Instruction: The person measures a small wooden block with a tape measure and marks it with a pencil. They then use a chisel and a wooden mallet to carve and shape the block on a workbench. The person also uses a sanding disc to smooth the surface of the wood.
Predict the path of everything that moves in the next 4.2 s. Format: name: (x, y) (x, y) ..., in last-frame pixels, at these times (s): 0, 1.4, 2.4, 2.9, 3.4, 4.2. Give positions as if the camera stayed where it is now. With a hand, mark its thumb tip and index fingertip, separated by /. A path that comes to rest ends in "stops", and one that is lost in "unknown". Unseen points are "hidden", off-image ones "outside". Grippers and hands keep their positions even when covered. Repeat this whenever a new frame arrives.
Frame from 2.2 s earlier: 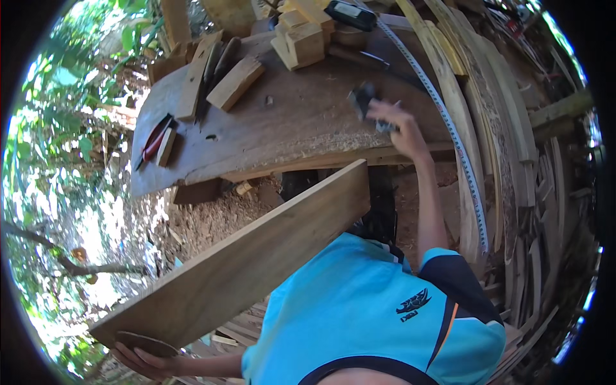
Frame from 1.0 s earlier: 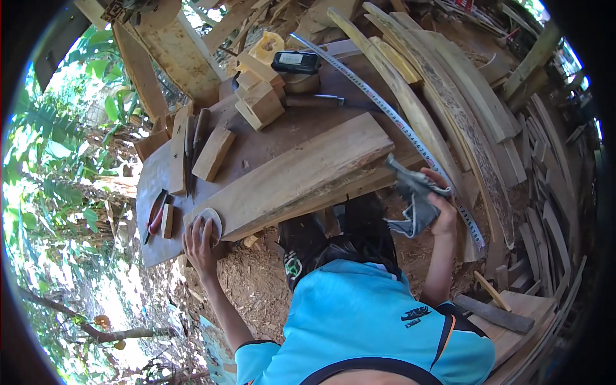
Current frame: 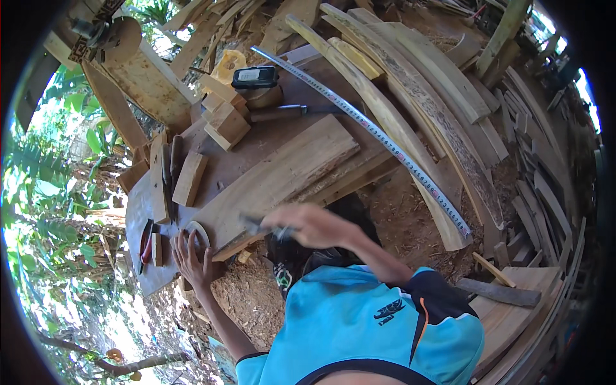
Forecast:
round sanding disc: (197, 237) (263, 143) (257, 140) (256, 139) (261, 143) (251, 151)
grey cloth: (268, 226) (303, 103) (320, 133) stops
thin pale plank with a hole: (440, 70) (440, 70) (440, 68) (460, 74) (483, 89) (225, 229)
left hand: (209, 248)/(192, 232) (277, 161)/(266, 143) (261, 160)/(262, 144) (255, 162)/(256, 145) (265, 158)/(252, 135) (236, 248)/(222, 207)
right hand: (294, 231)/(270, 225) (308, 135)/(311, 106) (458, 112)/(468, 84) (490, 121)/(494, 86) (524, 148)/(523, 123) (279, 133)/(264, 118)

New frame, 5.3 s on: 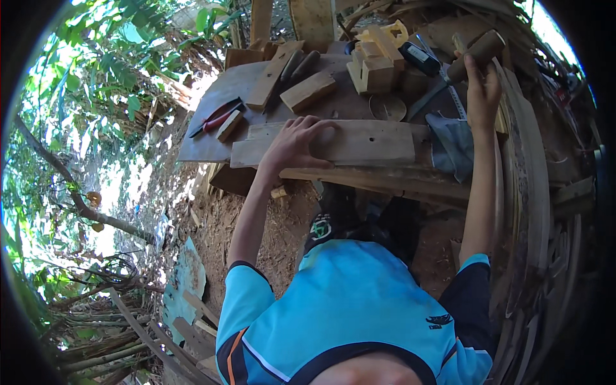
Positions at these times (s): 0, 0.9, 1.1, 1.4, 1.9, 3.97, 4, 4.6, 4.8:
rectangular wooden mallet block: (308, 91) (308, 91) (308, 91) (319, 80) (372, 126) (419, 155) (420, 154) (447, 141) (512, 56)
wide chisel with dark handle: (452, 73) (362, 107) (395, 106) stops
narrow chisel with round wooden handle: (301, 70) (301, 70) (301, 70) (301, 70) (304, 63) (359, 74) (363, 73) (402, 77) (393, 75)
left hand: (325, 166)/(332, 121) (335, 162)/(335, 126) (336, 160)/(336, 127) (325, 143)/(327, 129) (306, 73)/(299, 66) (346, 53)/(354, 57) (358, 57)/(363, 60) (416, 88)/(407, 81) (407, 88)/(399, 82)
right hand: (467, 56)/(464, 49) (360, 102)/(351, 92) (326, 96)/(307, 71) (333, 95)/(331, 70) (385, 139)/(397, 120) (425, 169)/(434, 156) (425, 169)/(435, 157) (461, 156)/(468, 135) (525, 94)/(537, 55)

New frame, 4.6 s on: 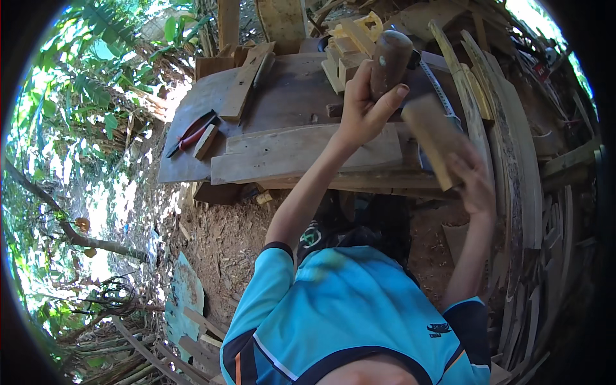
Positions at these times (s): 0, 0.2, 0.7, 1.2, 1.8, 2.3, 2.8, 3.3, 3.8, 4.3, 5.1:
rectangular wooden mallet block: (435, 140) (511, 55) (467, 42) (401, 36) (452, 56) (410, 119) (410, 119) (409, 119) stops
narrow chisel with round wooden handle: (385, 77) (373, 76) (368, 79) (387, 92) (356, 67) (311, 54) (338, 49) (339, 55) (345, 60) (351, 64) (354, 68)
left hand: (401, 88)/(390, 80) (391, 89)/(381, 81) (395, 94)/(377, 88) (414, 113)/(397, 96) (366, 53)/(371, 68) (279, 51)/(311, 31) (322, 74)/(345, 52) (320, 85)/(342, 61) (333, 91)/(349, 66) (340, 101)/(350, 70) (353, 100)/(355, 69)
right hand: (452, 154)/(455, 129) (524, 94)/(534, 50) (449, 61)/outside (462, 59)/outside (454, 79)/(465, 58) (421, 130)/(425, 117) stops

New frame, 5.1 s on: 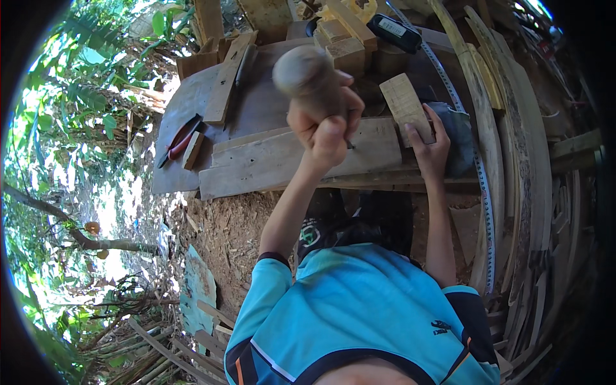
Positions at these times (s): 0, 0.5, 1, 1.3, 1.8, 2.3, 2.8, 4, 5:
rectangular wooden mallet block: (406, 110) (490, 26) (475, 5) outside outside (387, 7) hidden (405, 104) (408, 123)
narrow chisel with round wooden handle: (320, 94) (353, 70) (347, 68) (360, 70) (339, 79) (360, 82) (345, 82) (368, 81) (429, 73)
left hand: (332, 120)/(339, 68) (356, 94)/(365, 69) (353, 88)/(358, 70) (358, 90)/(362, 72) (345, 89)/(356, 78) (380, 85)/(370, 62) (369, 84)/(357, 76) (384, 95)/(376, 77) (449, 94)/(436, 72)
right hand: (413, 124)/(424, 106) (508, 61)/(512, 27) (443, 9)/outside (428, 19)/outside outside outside outside (417, 118)/(420, 103) (424, 121)/(423, 110)

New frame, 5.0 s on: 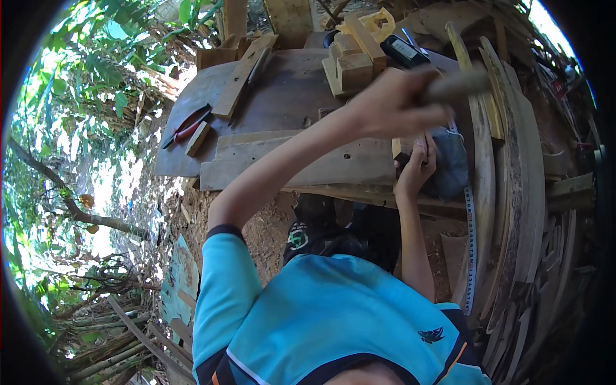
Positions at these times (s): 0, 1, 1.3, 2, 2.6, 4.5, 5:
rectangular wooden mallet block: (406, 142) (411, 136) (409, 114) (405, 128) (406, 128) hidden hidden
narrow chisel with round wooden handle: (428, 94) (372, 68) (423, 142) (340, 82) (297, 103) (374, 94) (372, 95)
left hand: (444, 115)/(436, 95) (375, 92)/(388, 78) (426, 174)/(428, 159) (338, 71)/(351, 74) (319, 92)/(305, 85) (398, 101)/(385, 94) (393, 102)/(380, 97)
right hand: (421, 142)/(423, 132) (423, 150)/(428, 136) (419, 157)/(429, 144) (420, 145)/(421, 130) (420, 143)/(421, 130) unknown

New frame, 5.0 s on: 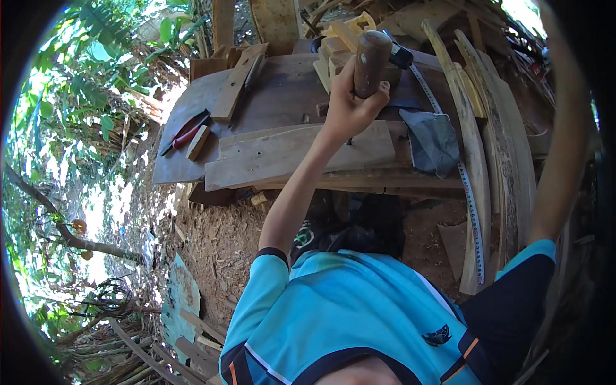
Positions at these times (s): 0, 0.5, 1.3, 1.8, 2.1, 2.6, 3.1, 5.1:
rectangular wooden mallet block: hidden (392, 22) (369, 112) (361, 104) (361, 104) (362, 105) (362, 104) (367, 99)
narrow chisel with round wooden handle: (367, 80) (368, 82) (350, 76) (304, 100) (292, 106) (279, 172) (269, 141) (344, 90)
left hand: (386, 84)/(374, 81) (385, 90)/(373, 83) (382, 86)/(371, 83) (318, 126)/(313, 106) (274, 119)/(272, 114) (218, 182)/(227, 185) (224, 142)/(223, 135) (369, 110)/(351, 108)

